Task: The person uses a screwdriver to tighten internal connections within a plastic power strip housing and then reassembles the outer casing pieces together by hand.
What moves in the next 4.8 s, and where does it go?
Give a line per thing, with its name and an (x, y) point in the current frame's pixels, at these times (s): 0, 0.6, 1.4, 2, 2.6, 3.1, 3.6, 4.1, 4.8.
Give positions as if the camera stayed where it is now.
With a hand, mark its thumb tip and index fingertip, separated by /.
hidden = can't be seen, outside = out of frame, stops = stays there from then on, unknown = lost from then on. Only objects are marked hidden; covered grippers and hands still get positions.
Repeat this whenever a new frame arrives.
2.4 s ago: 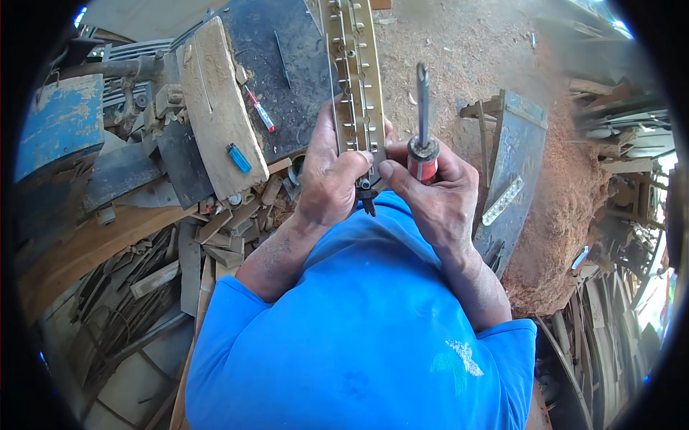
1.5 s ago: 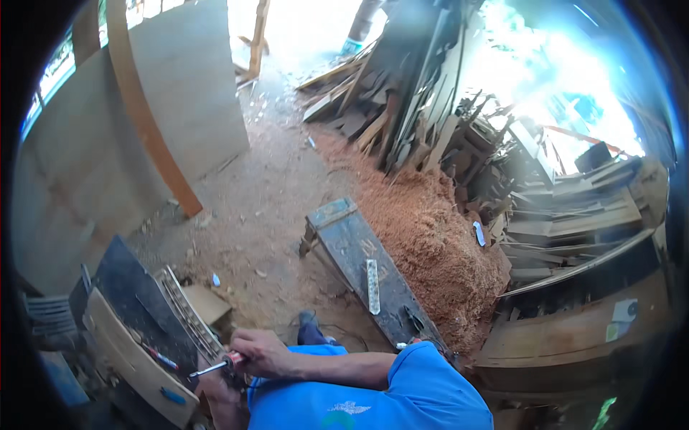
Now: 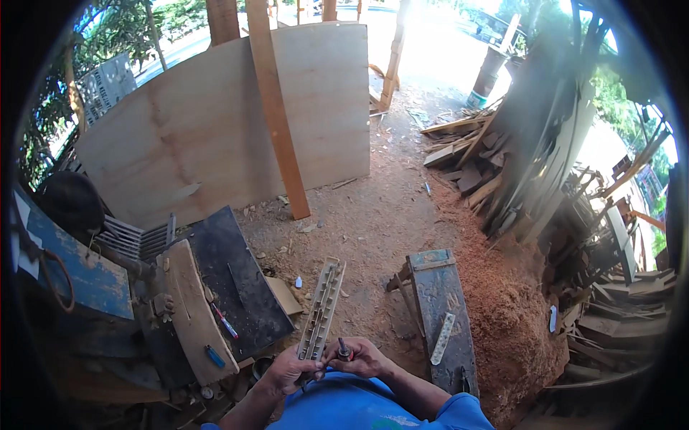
power strip base with metal contacts: (322, 312) (324, 326) (228, 344) (233, 342) (225, 319) (244, 301) (257, 309) (233, 310) (239, 293)
large red-handled screwdriver: (343, 350) (340, 372) (258, 291) (242, 292) (235, 304) stops
left hand: (321, 363)/(323, 353) (327, 382)/(329, 367) (264, 382)/(259, 366) (262, 372)/(263, 358) (241, 343)/(247, 325) (264, 330)/(274, 320) (269, 334)/(283, 327) (238, 337)/(265, 321) (243, 336)/(273, 322)
right hand: (330, 365)/(326, 361) (348, 384)/(339, 377) (273, 304)/(267, 290) (253, 305)/(251, 289) (270, 294)/(272, 286) (292, 328)/(297, 316) (297, 341)/(294, 335) (280, 350)/(274, 345) (288, 351)/(281, 342)

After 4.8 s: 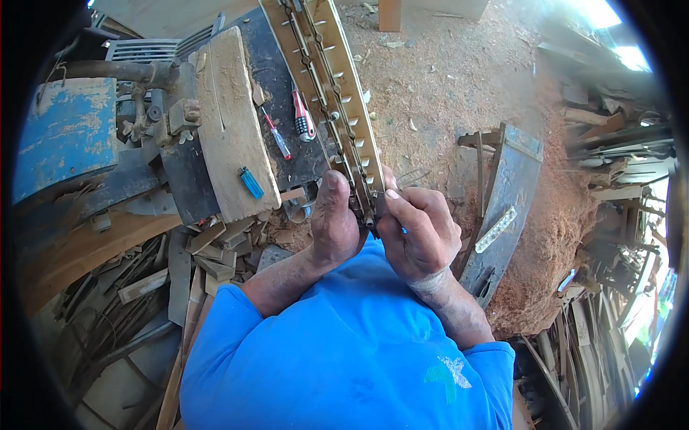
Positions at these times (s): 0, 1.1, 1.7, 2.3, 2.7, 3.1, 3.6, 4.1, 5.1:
power strip base with metal contacts: (328, 91) (359, 93) (354, 95) (338, 98) (316, 97) (359, 121) (332, 116) (320, 124) (320, 115)
left hand: (318, 172)/(373, 151) (339, 178)/(370, 160) (332, 188)/(369, 175) (326, 182)/(371, 180) (316, 193)/(352, 151) (326, 233)/(364, 185) (312, 186)/(366, 165) (302, 166)/(357, 193) (299, 167)/(356, 189)
right hand: (388, 210)/(389, 197) (386, 206)/(390, 197) (383, 212)/(389, 203) (377, 208)/(382, 199) (370, 213)/(380, 202) (367, 218)/(373, 212) (376, 223)/(384, 212) (366, 220)/(371, 215) (364, 219)/(364, 208)

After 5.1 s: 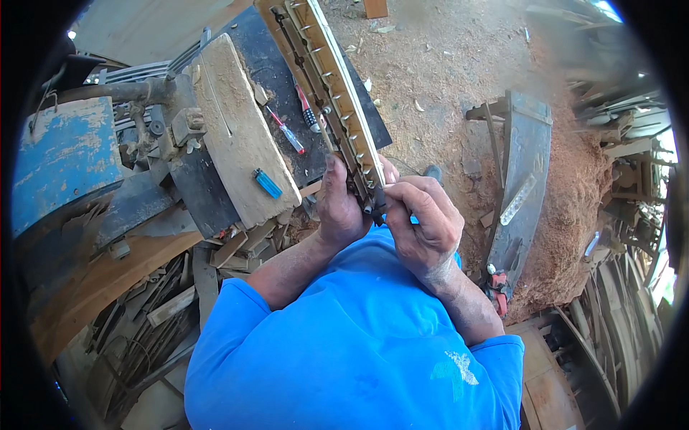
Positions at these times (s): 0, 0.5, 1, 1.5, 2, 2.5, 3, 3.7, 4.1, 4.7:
power strip base with metal contacts: (328, 99) (344, 95) (358, 95) (362, 87) (348, 88) (297, 106) (274, 142) (332, 126) (349, 121) (369, 105)
large red-handled screwdriver: (307, 107) (307, 107) (307, 107) (307, 107) (307, 107) (305, 95) (305, 89) (415, 208) (430, 203) (436, 200)
left hand: (315, 154)/(377, 170) (339, 166)/(371, 166) (349, 183)/(379, 166) (347, 176)/(377, 157) (328, 154)/(378, 123) (291, 160)/(331, 126) (275, 187)/(303, 150) (316, 171)/(351, 146) (334, 169)/(361, 144) (356, 180)/(365, 143)
right hand: (391, 199)/(390, 187) (397, 199)/(395, 187) (394, 191)/(398, 183) (392, 184)/(395, 174) (388, 192)/(392, 175) (396, 141)/(398, 125) (313, 114)/(308, 96) (448, 227)/(449, 205) (461, 221)/(460, 199) (464, 221)/(468, 200)

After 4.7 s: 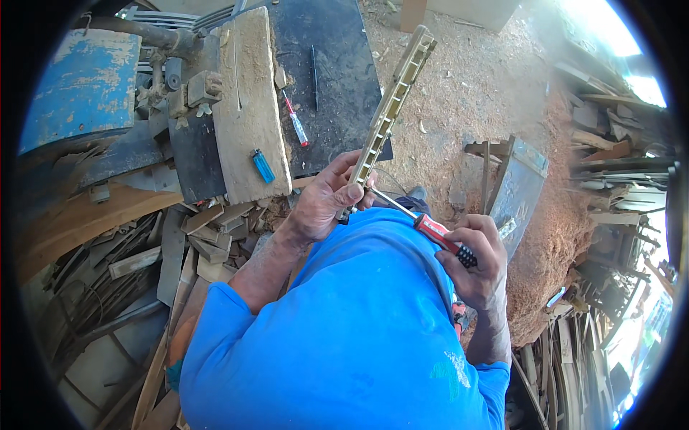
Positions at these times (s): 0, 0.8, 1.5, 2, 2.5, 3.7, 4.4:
power strip base with metal contacts: (386, 120) (380, 113) (377, 117) (372, 110) (367, 108) (387, 94) (403, 117)
large red-handled screwdriver: (428, 226) (431, 222) (458, 210) (467, 207) (471, 207) (471, 221) (533, 246)
left hand: (356, 187)/(372, 154) (352, 171)/(368, 148) (347, 160)/(379, 169) (345, 156)/(378, 163) (345, 155)/(369, 135) (367, 160)/(394, 130) (384, 173)/(407, 147)
right hand: (444, 249)/(453, 231) (445, 262)/(457, 233) (470, 233)/(488, 214) (476, 218)/(491, 192) (472, 219)/(492, 177) (477, 244)/(465, 217) (476, 251)/(471, 217)

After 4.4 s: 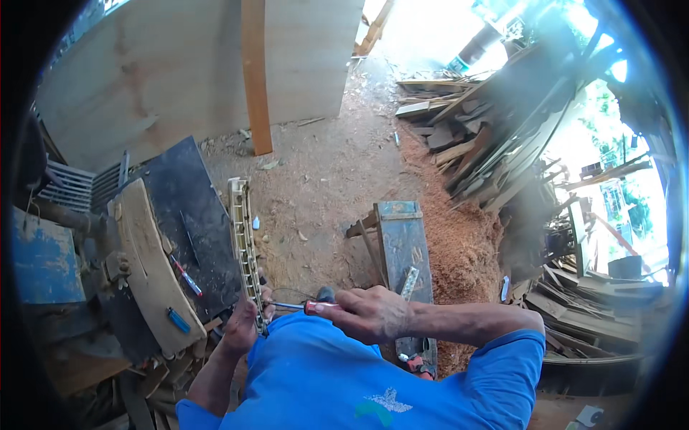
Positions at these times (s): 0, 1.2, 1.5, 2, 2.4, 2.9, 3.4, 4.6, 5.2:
power strip base with metal contacts: (247, 256) (210, 270) (192, 293) (189, 298) (198, 283) (204, 281) (202, 292) (210, 291) (240, 281)
large red-handled screwdriver: (315, 309) (244, 235) (213, 233) (200, 244) stops
left hand: (248, 301)/(261, 274) (234, 299)/(222, 281) (225, 324)/(204, 301) (219, 330)/(202, 303) (235, 320)/(214, 289) (236, 313)/(222, 292) (234, 306)/(219, 293) (222, 297)/(229, 284) (231, 298)/(256, 285)
right hand: (340, 322)/(314, 303) (248, 246)/(251, 228) (215, 238)/(215, 218) (223, 249)/(228, 231) (251, 307)/(245, 300) (256, 309)/(252, 303) (256, 326)/(246, 301) (279, 315)/(277, 312) (355, 341)/(355, 337)

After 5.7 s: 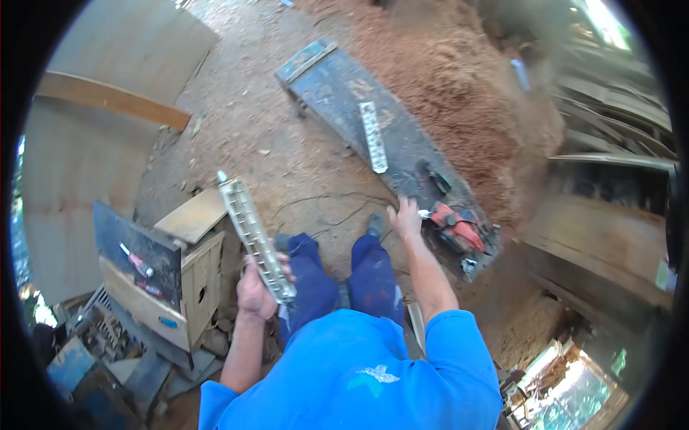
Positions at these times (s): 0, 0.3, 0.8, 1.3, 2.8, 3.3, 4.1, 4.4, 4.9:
power strip base with metal contacts: (256, 240) (307, 251) (324, 243) (340, 197) (350, 195) (335, 223) (324, 211) (324, 211) (339, 197)
white power strip socket cover: (372, 137) (373, 126) (374, 132) (351, 257) (325, 307) (281, 317) (334, 202) (368, 245) (405, 254)
cigarette: hidden hidden hidden hidden hidden hidden (228, 218) (282, 263) hidden
left hand: (245, 256)/(272, 241) (307, 253)/(334, 247) (317, 252)/(337, 244) (311, 254)/(329, 241) (306, 324)/(272, 289) (307, 330)/(306, 325) (240, 235)/(236, 231) (296, 251)/(293, 251) (352, 201)/(337, 203)
right hand: (389, 210)/(401, 198) (370, 157)/(381, 138) (385, 148)/(380, 135) (370, 289)/(376, 219) (335, 303)/(337, 266) (313, 322)/(307, 275) (337, 237)/(344, 211) (381, 276)/(391, 248) (397, 278)/(411, 275)

